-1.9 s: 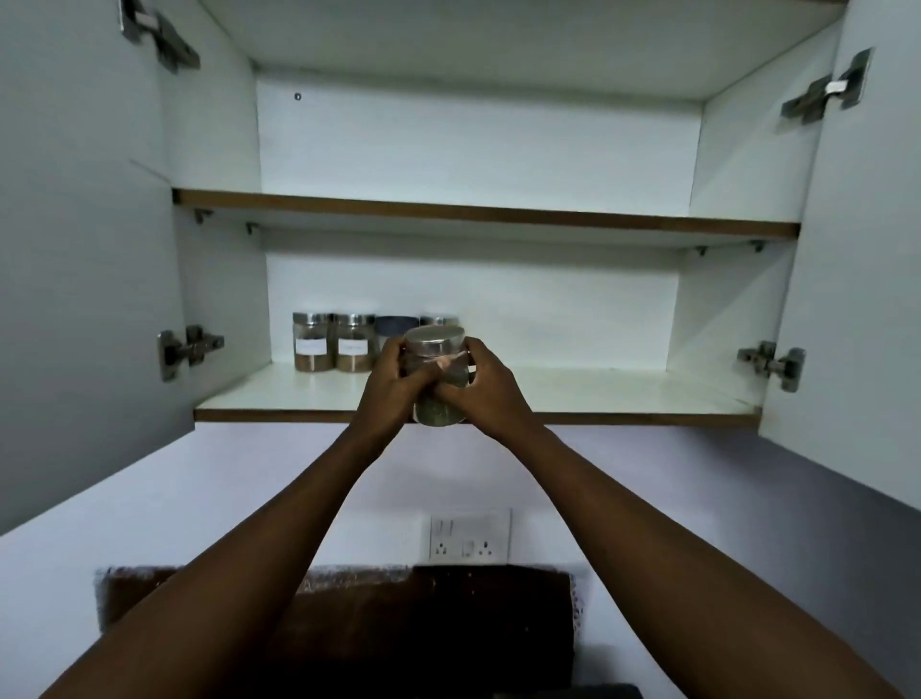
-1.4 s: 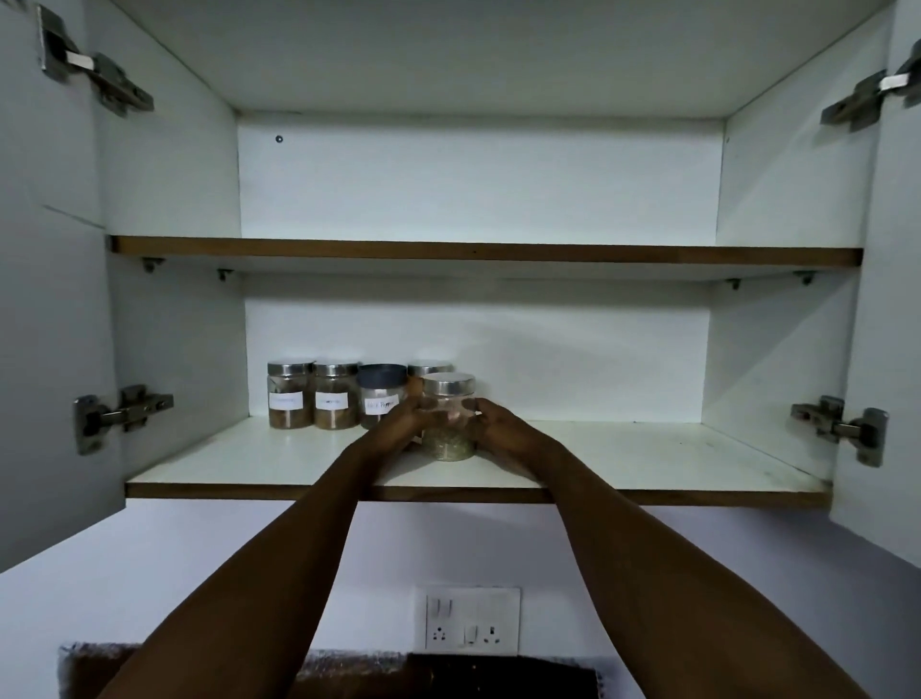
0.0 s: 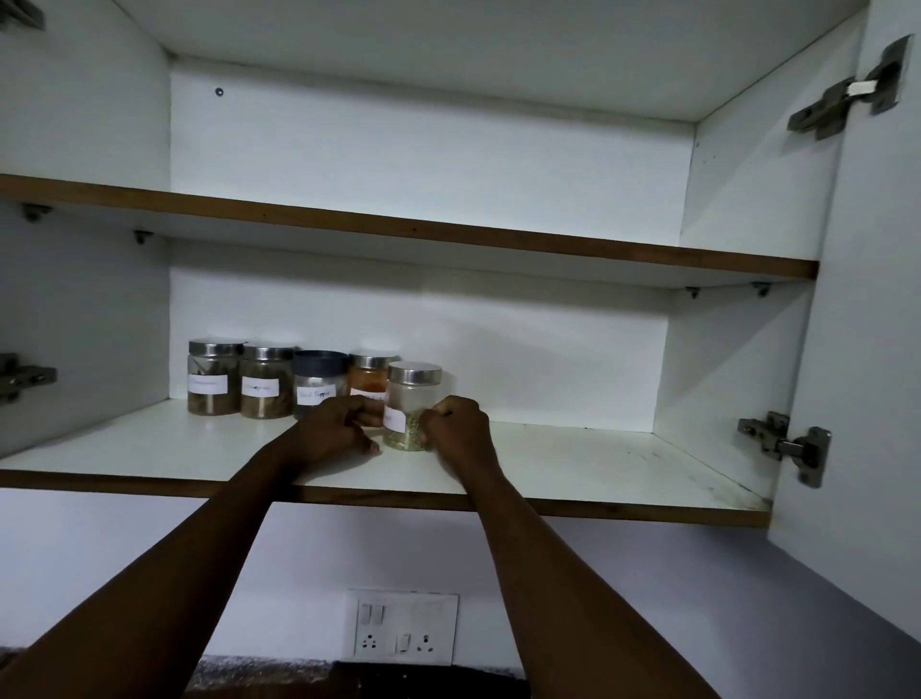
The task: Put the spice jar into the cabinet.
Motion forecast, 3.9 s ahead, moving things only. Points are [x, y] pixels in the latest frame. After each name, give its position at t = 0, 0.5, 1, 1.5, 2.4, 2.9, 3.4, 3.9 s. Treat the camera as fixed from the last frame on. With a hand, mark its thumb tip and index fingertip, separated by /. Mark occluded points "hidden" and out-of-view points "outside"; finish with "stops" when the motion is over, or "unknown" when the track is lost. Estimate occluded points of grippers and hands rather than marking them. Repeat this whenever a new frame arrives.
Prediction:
steel-lidded jar of green spice: [412, 406] [415, 398] [416, 396] [421, 394] stops
left hand: [367, 452]/[381, 418] [374, 444]/[397, 431] [395, 456]/[408, 420] [410, 452]/[410, 413] [407, 448]/[412, 426] [378, 552]/[384, 488] outside outside
right hand: [430, 417]/[429, 428] [442, 422]/[436, 431] [432, 424]/[423, 414] [429, 424]/[424, 414] [418, 433]/[418, 438] [388, 565]/[387, 495] outside outside

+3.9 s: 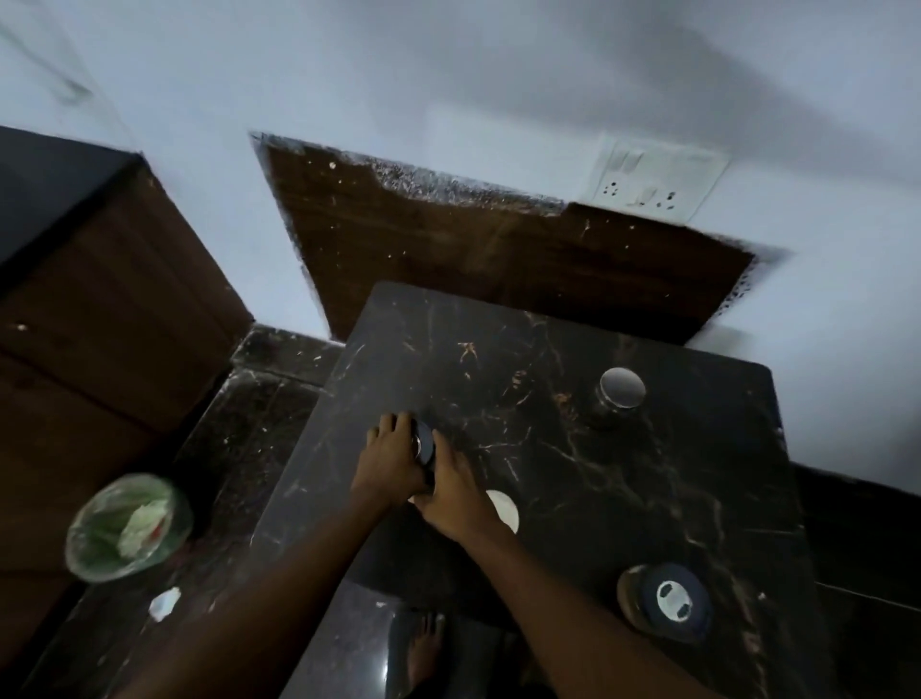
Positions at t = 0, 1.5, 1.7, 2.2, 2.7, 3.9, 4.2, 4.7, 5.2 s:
black-lidded jar of tan masala: [422, 450] outside outside outside outside outside outside stops
left hand: [436, 472]/[414, 414] outside outside outside outside outside outside [638, 368]/[641, 299] [489, 488]/[497, 439]
right hand: [409, 494]/[437, 426] outside outside outside outside outside outside [621, 361]/[621, 325] [464, 562]/[485, 471]

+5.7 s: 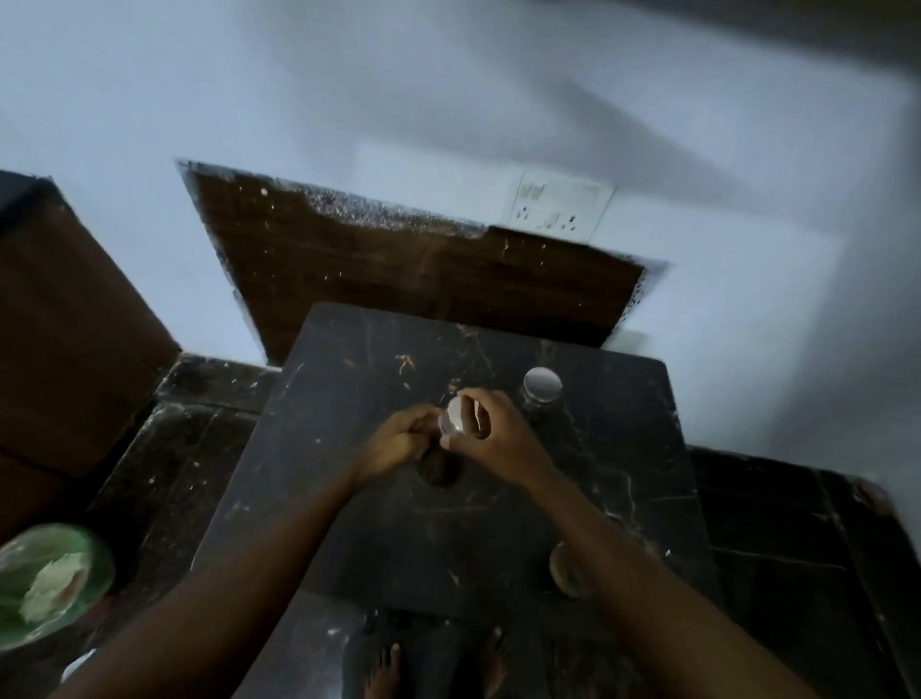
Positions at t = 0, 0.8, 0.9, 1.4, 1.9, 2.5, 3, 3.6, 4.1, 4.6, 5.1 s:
steel-lidded jar of cloves: [450, 437] [718, 93] [794, 1] outside outside outside outside outside outside stops
black-lidded spice jar with lid sticker: [590, 559] [590, 559] [590, 559] [590, 559] [590, 559] [590, 559] [590, 559] [590, 559] [590, 559] [590, 559] [567, 563]
left hand: [432, 440]/[448, 429] [686, 170]/[651, 68] [767, 87]/outside outside outside outside outside outside outside [692, 370]/[709, 317] [575, 592]/[609, 523]
right hand: [441, 443]/[457, 397] [738, 69]/[761, 32] outside outside outside outside outside outside outside [678, 345]/[684, 298] [587, 538]/[603, 532]

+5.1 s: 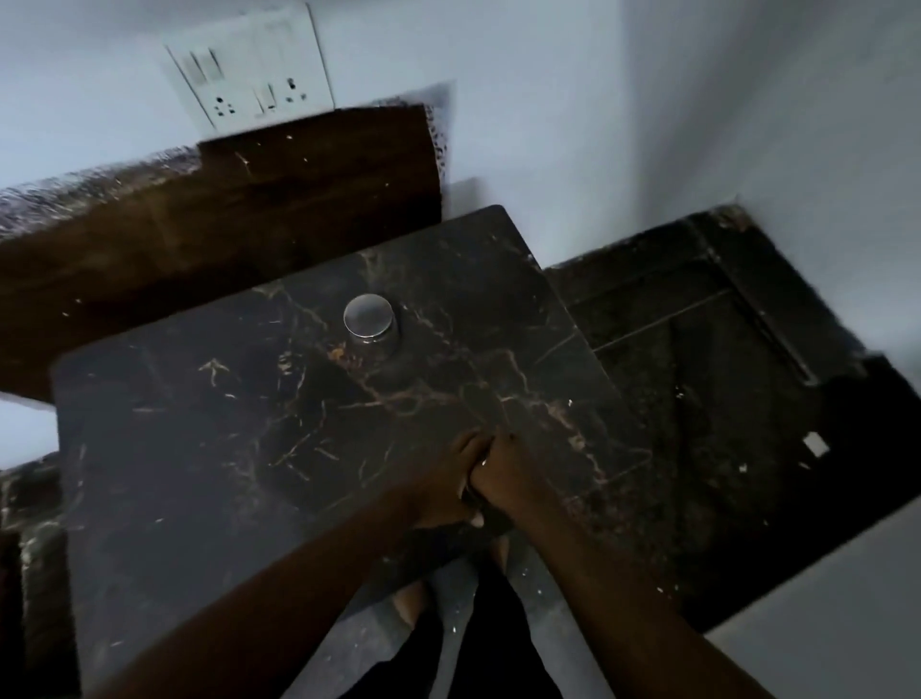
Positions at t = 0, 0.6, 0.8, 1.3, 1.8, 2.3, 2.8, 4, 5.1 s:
black-lidded spice jar with lid sticker: [475, 487] [448, 301] outside hidden outside outside outside outside outside
steel-lidded jar of dark spice: [371, 329] [371, 329] [371, 329] [371, 329] [371, 329] [371, 329] [371, 329] [371, 329] [337, 296]
left hand: [484, 523]/[493, 430] [481, 334]/[484, 269] [490, 118]/outside unknown
right hand: [476, 463]/[495, 439] [428, 244]/[478, 236] outside unknown

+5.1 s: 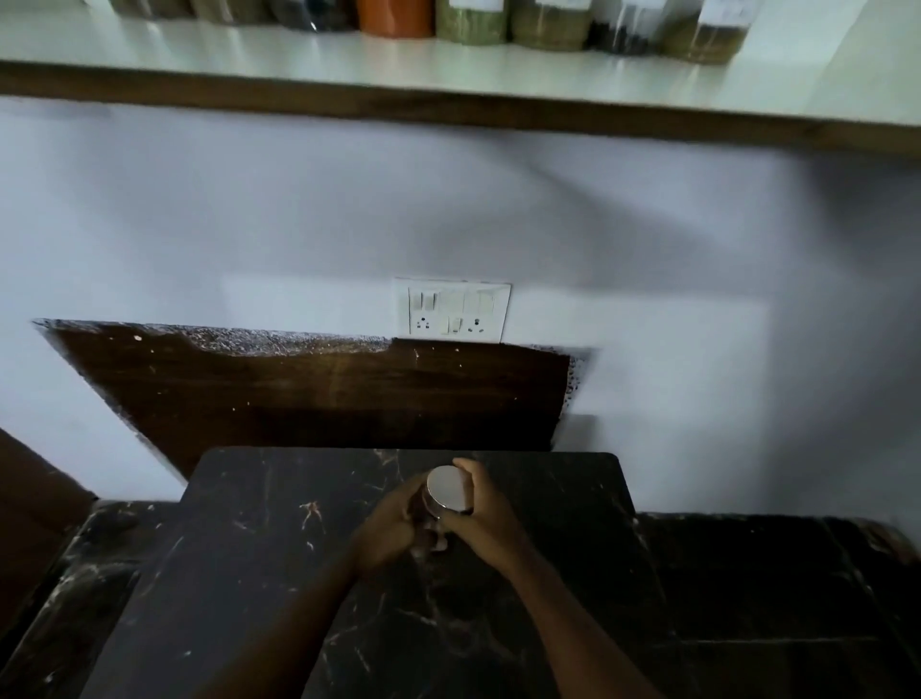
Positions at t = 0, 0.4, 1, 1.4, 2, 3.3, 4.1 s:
steel-lidded jar of dark spice: [446, 504] [404, 380] hidden outside outside outside outside
left hand: [444, 535]/[447, 483] [442, 416]/[401, 337] [618, 90]/outside [731, 64]/[754, 1] [790, 66]/[771, 15] [807, 68]/[801, 63] [647, 73]/outside
right hand: [434, 516]/[453, 459] [395, 400]/[434, 330] [534, 1]/outside outside [858, 24]/[846, 39] [832, 25]/[816, 48] [662, 29]/[690, 33]

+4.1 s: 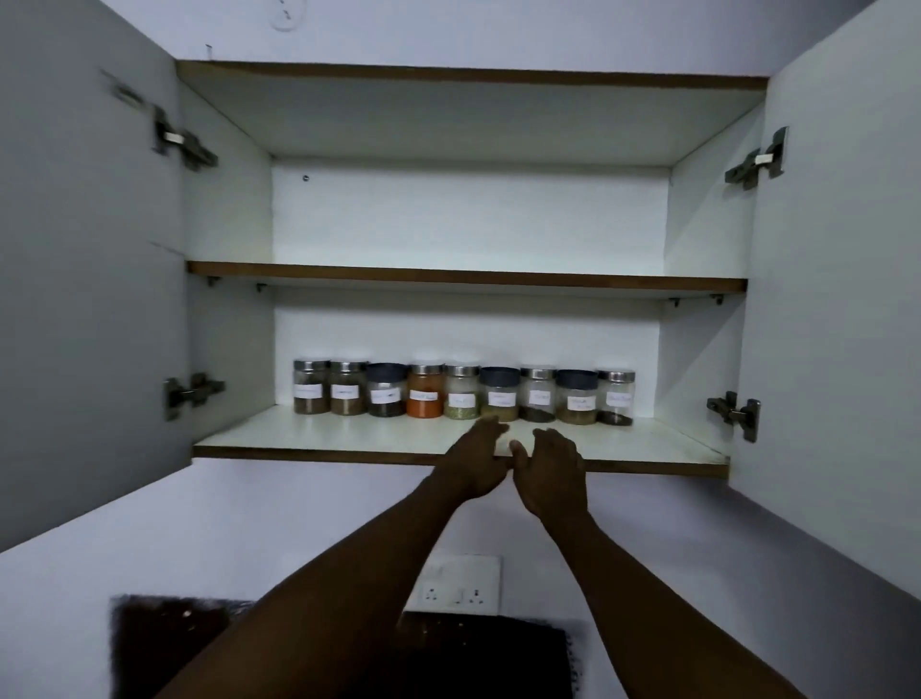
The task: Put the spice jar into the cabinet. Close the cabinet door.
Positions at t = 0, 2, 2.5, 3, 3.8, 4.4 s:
wood cabinet door with white inside: [86, 259] [288, 262] [303, 270] [292, 251] stops
wood cabinet door with white inside: [835, 295] [835, 295] [835, 295] [835, 295] outside [625, 275]
left hand: [514, 457]/[504, 425] [425, 382]/[407, 339] unknown
right hand: [517, 443]/[536, 437] [450, 380]/[446, 385] [452, 376]/[454, 379] [573, 363]/[586, 338] outside [475, 379]/[472, 354]

